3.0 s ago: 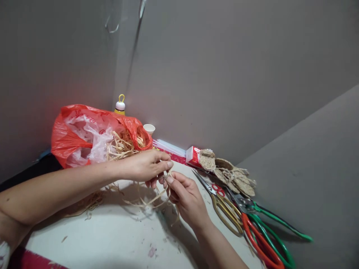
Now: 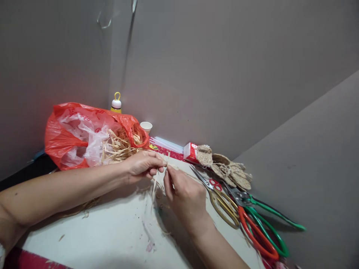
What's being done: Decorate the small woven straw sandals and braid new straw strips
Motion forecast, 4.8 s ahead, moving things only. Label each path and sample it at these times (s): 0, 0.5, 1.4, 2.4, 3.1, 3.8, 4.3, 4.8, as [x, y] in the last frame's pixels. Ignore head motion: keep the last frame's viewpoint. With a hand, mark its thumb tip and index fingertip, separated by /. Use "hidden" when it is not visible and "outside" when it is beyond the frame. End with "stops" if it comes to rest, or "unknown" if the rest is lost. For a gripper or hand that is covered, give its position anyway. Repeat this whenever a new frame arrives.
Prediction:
bundle of straw strips being braided: [156, 181] [158, 180] [159, 173] [166, 179] [167, 178] [165, 178] [163, 191] [165, 184]
left hand: [169, 164]/[162, 165] [170, 163]/[164, 166] [169, 159]/[163, 163] [172, 160]/[166, 165] [174, 167]/[170, 169] [174, 165]/[169, 168] [176, 182]/[172, 182] [176, 173]/[173, 174]
right hand: [167, 173]/[164, 171] [169, 172]/[166, 170] [166, 175]/[159, 166] [172, 163]/[172, 164] [175, 164]/[176, 166] [175, 163]/[175, 161] [172, 170]/[170, 167] [177, 166]/[178, 155]

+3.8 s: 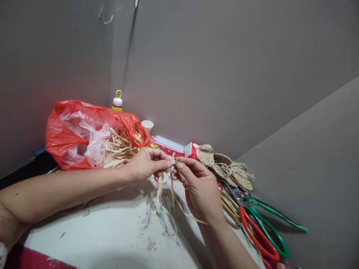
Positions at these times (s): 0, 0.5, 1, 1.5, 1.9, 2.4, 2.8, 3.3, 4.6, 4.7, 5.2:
bundle of straw strips being braided: [167, 178] [164, 191] [167, 184] [164, 183] [164, 178] [164, 178] [166, 177] [162, 190] [161, 188] stops
left hand: [176, 165]/[171, 168] [179, 182]/[173, 182] [179, 173]/[175, 174] [172, 169]/[172, 174] [169, 165]/[172, 170] [170, 165]/[172, 168] [174, 166]/[173, 171] [175, 180]/[170, 180] [179, 177]/[175, 178] stops
right hand: [177, 163]/[177, 160] [174, 170]/[172, 167] [180, 166]/[180, 155] [178, 165]/[177, 167] [181, 163]/[181, 157] [178, 165]/[179, 163] [177, 167]/[176, 164] [180, 180]/[168, 177] [181, 171]/[180, 176] [181, 170]/[180, 175] [178, 169]/[174, 167]

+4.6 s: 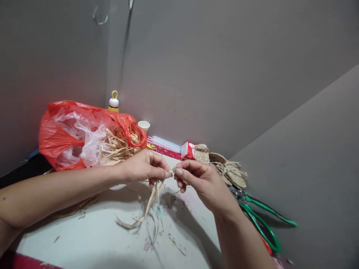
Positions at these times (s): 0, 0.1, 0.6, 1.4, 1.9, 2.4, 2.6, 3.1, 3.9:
bundle of straw strips being braided: [156, 188] [156, 186] [154, 187] [158, 188] [155, 184] [157, 188] [156, 189] [155, 192] [137, 198]
left hand: [174, 176]/[170, 178] [174, 176]/[169, 178] [174, 173]/[168, 177] [176, 174]/[168, 180] [176, 171]/[168, 175] [180, 177]/[170, 180] [177, 177]/[170, 182] [164, 165]/[168, 164] [167, 173]/[164, 183]
right hand: [176, 170]/[175, 175] [175, 169]/[175, 174] [173, 169]/[169, 167] [174, 167]/[173, 173] [176, 177]/[171, 157] [178, 174]/[177, 172] [177, 173]/[178, 172] [173, 177]/[173, 176] [179, 167]/[171, 160]

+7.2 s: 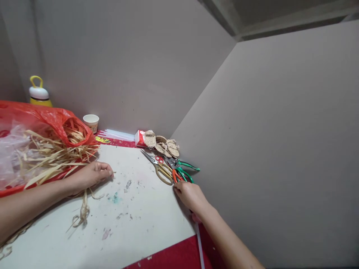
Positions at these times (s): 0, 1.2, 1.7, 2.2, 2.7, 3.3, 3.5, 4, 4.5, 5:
bundle of straw strips being braided: [85, 199] [82, 201] [82, 201] [82, 201] [82, 201] [82, 201] [81, 202] [81, 202] [79, 203] [111, 224]
thin pale string: hidden hidden hidden hidden hidden hidden hidden [212, 191] [192, 211] hidden
left hand: [117, 172]/[113, 179] [117, 176]/[113, 182] [118, 176]/[113, 182] [118, 175]/[112, 182] [118, 176]/[113, 183] [118, 176]/[113, 183] [118, 176]/[112, 183] [117, 177]/[113, 183] [118, 176]/[113, 183] [157, 208]/[145, 205]
right hand: [178, 189]/[175, 194] [187, 192]/[186, 199] [177, 185]/[172, 180] [181, 189]/[182, 190] [180, 182]/[181, 180] [178, 187]/[179, 185] [179, 185]/[182, 189] [207, 182]/[209, 187] [194, 203]/[193, 208] [131, 240]/[126, 245]

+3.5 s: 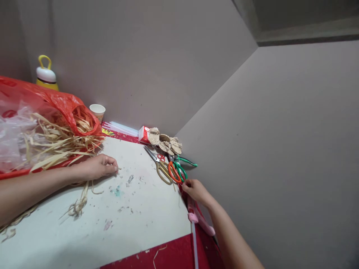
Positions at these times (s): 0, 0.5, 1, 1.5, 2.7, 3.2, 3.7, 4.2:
bundle of straw strips being braided: [85, 191] [85, 192] [83, 193] [116, 217] [116, 230] [115, 231] [112, 196] [104, 185]
scissors with one red and one green handle: [173, 164] [173, 164] [173, 164] [173, 164] [176, 165] [213, 155] [245, 210] [180, 214]
thin pale string: hidden [215, 194] [200, 212] hidden hidden hidden hidden hidden
left hand: [123, 170]/[116, 176] [122, 170]/[117, 176] [123, 170]/[117, 176] [163, 205]/[150, 201] [151, 206]/[147, 208] [148, 208]/[145, 210] [149, 168]/[142, 171] [144, 161]/[137, 164]
right hand: [179, 184]/[181, 189] [211, 184]/[212, 190] [204, 205]/[201, 209] [134, 233]/[129, 238] [178, 169]/[180, 167] [204, 152]/[205, 151] [246, 214]/[212, 206] [186, 205]/[161, 225]

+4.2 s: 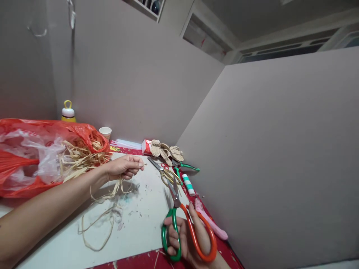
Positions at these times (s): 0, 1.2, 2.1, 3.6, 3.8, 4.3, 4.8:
bundle of straw strips being braided: [117, 187] [112, 176] [108, 177] [109, 170] [112, 170] [120, 171] [119, 169]
scissors with one red and one green handle: [178, 207] [168, 202] [156, 177] stops
thin pale string: hidden hidden hidden [164, 148] [159, 147] [137, 156] [137, 158]
left hand: [145, 166]/[141, 169] [138, 152]/[132, 155] [136, 150]/[130, 154] [122, 146]/[118, 150] [124, 142]/[121, 146] [135, 145]/[132, 148] [133, 141]/[132, 145]
right hand: [187, 203]/[167, 222] [163, 205]/[171, 218] [126, 162]/[127, 162] [164, 129]/[165, 135] [157, 133]/[157, 138] [141, 141]/[142, 146] [138, 141]/[139, 146]

